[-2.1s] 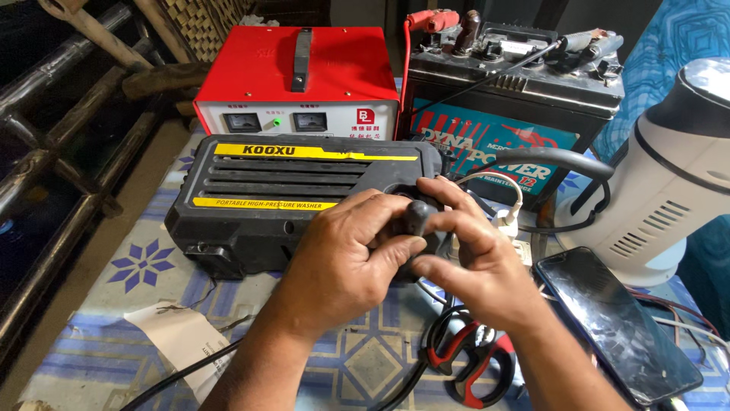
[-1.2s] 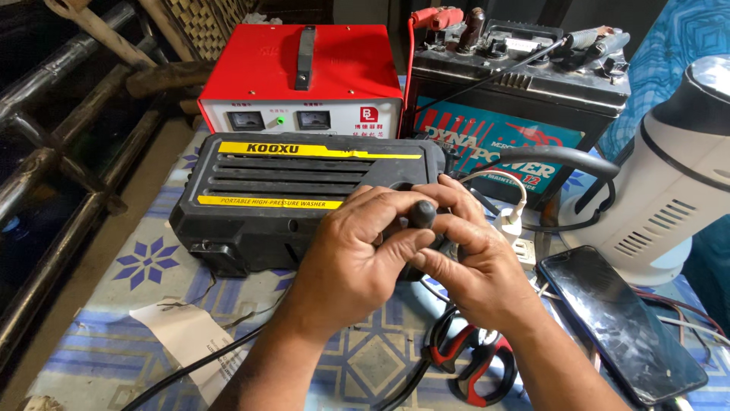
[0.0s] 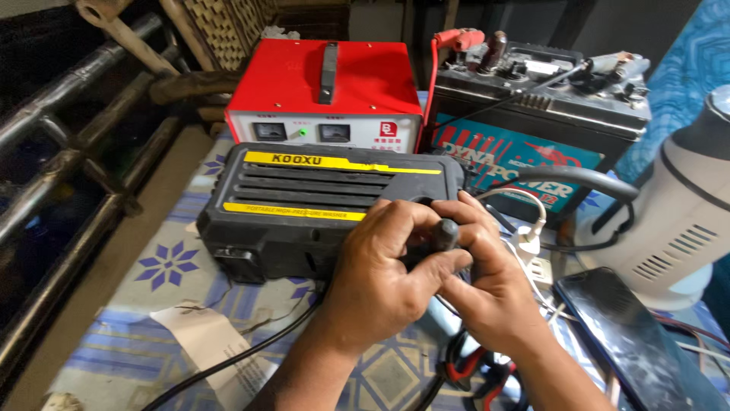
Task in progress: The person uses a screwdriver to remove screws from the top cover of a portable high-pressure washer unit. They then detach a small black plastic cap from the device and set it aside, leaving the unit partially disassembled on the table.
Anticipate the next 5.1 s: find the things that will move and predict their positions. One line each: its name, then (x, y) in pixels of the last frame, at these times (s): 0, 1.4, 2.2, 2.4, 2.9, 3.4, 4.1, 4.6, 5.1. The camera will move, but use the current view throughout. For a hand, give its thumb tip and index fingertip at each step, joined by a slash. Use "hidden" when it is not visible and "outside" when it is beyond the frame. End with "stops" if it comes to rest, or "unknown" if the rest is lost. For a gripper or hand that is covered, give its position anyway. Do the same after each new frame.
black-handled screwdriver: (443, 236) (435, 225) (432, 227) (425, 236) (424, 225) (426, 232) (421, 229) (420, 230) (424, 225)
left hand: (464, 257)/(444, 225) (449, 253)/(437, 218) (447, 249)/(438, 213) (452, 253)/(428, 224) (443, 255)/(432, 218) (448, 254)/(422, 227) (444, 248)/(428, 219) (446, 249)/(421, 225) (439, 248)/(424, 217)

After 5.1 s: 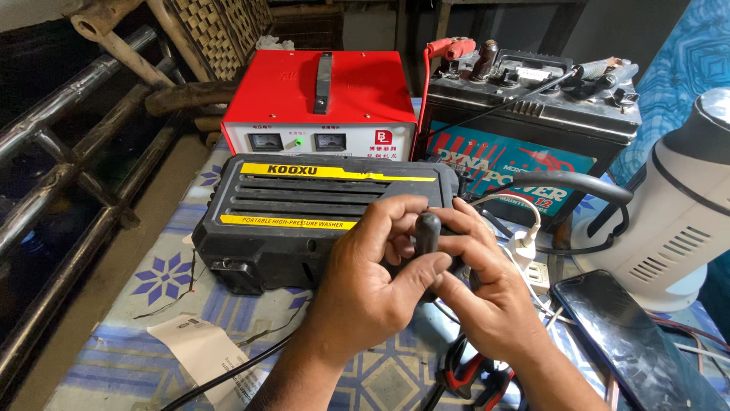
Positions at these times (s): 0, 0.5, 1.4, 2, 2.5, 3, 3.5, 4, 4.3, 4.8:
black and yellow pressure washer: (326, 223) (325, 223) (323, 223) (326, 222) (339, 225) (356, 238) (371, 246) (381, 258) (385, 270) (346, 272)
black-handled screwdriver: (425, 234) (422, 230) (419, 232) (401, 219) (243, 195) (207, 279) (188, 276) (237, 226) (235, 245) (252, 273)
left hand: (441, 257)/(426, 225) (433, 253)/(424, 222) (434, 256)/(420, 230) (421, 239)/(410, 223) (253, 196)/(233, 201) (181, 248)/(209, 243) (137, 229)/(194, 222) (241, 229)/(268, 232) (242, 252)/(262, 250) (262, 276)/(260, 270)
right hand: (429, 277)/(425, 248) (428, 284)/(424, 250) (424, 280)/(424, 249) (450, 269)/(438, 225) (426, 273)/(455, 208) (468, 238)/(469, 207) (491, 245)/(479, 201) (495, 246)/(484, 201) (501, 217)/(488, 201) (410, 228)/(465, 168)

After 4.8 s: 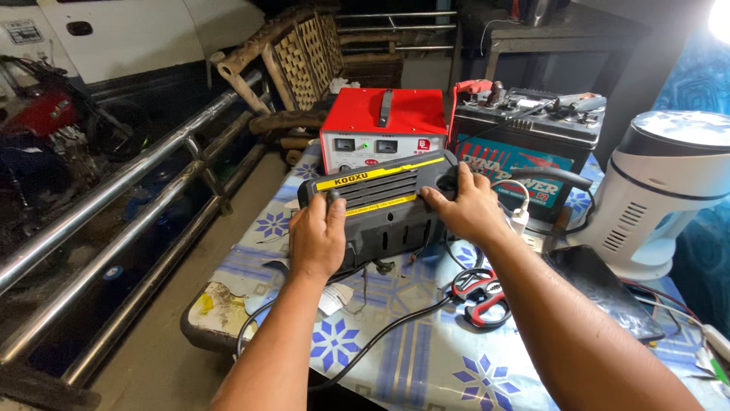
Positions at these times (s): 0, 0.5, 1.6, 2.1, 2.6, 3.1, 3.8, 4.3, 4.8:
black-handled screwdriver: (333, 199) (317, 173) (332, 233) (339, 207) (332, 206) (335, 210) (327, 204) stops
left hand: (339, 197)/(336, 201) (327, 181)/(323, 184) (345, 247)/(334, 232) (354, 222)/(334, 214) (343, 218)/(330, 213) (343, 220)/(337, 210) (345, 209)/(323, 210) (347, 214)/(328, 212) (344, 215)/(327, 211)
right hand: (424, 190)/(465, 160) (409, 224)/(420, 193) (402, 235)/(419, 199) (401, 224)/(416, 192) stops

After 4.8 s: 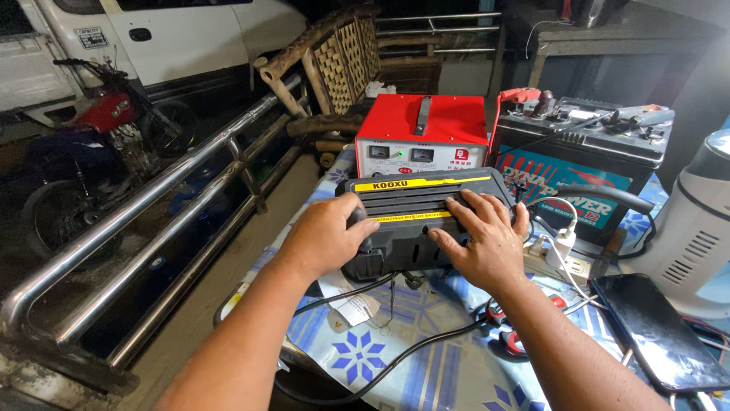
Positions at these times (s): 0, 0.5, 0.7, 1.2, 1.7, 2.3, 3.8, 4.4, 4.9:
left hand: (375, 225)/(358, 219) (380, 224)/(362, 215) (383, 220)/(368, 210) (382, 220)/(374, 201) (384, 223)/(368, 211) (383, 225)/(377, 210) (374, 219)/(354, 212) (379, 218)/(359, 214) (378, 215)/(354, 221)

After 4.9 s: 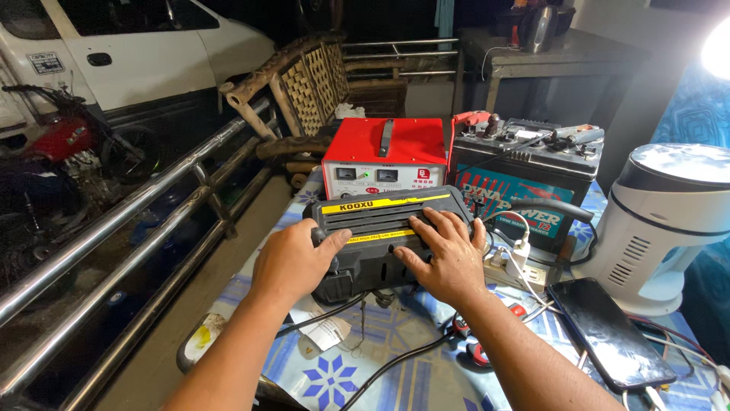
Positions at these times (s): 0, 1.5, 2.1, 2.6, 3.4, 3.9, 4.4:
black-handled screwdriver: (318, 237) (324, 239) (330, 232) (332, 226) (322, 230) stops
left hand: (344, 239)/(321, 246) (341, 254)/(327, 241) (344, 237)/(326, 243) (339, 235)/(337, 216) (334, 235)/(327, 224) (340, 239)/(334, 221) (338, 239)/(323, 232)
right hand: (399, 253)/(414, 220) (399, 253)/(415, 222) (391, 255)/(400, 221) (337, 267)/(339, 253) (332, 268)/(332, 251) (330, 268)/(334, 253) (330, 275)/(341, 249)

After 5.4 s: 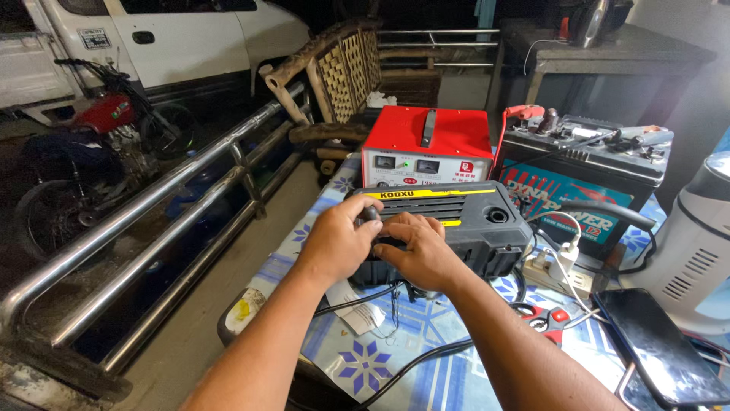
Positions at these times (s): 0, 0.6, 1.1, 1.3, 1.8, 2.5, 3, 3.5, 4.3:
black and yellow pressure washer: (440, 232) (438, 239) (428, 226) (425, 228) (422, 228) (422, 224) (421, 218) (417, 233) (428, 235)
black-handled screwdriver: (370, 217) (366, 233) (405, 309) (392, 326) (392, 326) (392, 326) (392, 326) (392, 326) (393, 317)
left hand: (388, 225)/(380, 205) (375, 229)/(365, 230) (399, 305)/(390, 299) (367, 257)/(346, 249) (360, 224)/(360, 218) (362, 215)/(362, 211) (356, 212)/(357, 196) (357, 229)/(341, 210) (366, 277)/(354, 259)
right hand: (376, 253)/(375, 234) (401, 243)/(397, 220) (505, 228)/(524, 213) (513, 216)/(515, 213) (498, 211)/(497, 207) (502, 214)/(502, 209) (504, 211)/(505, 206) (502, 217)/(496, 218) (407, 337)/(398, 308)

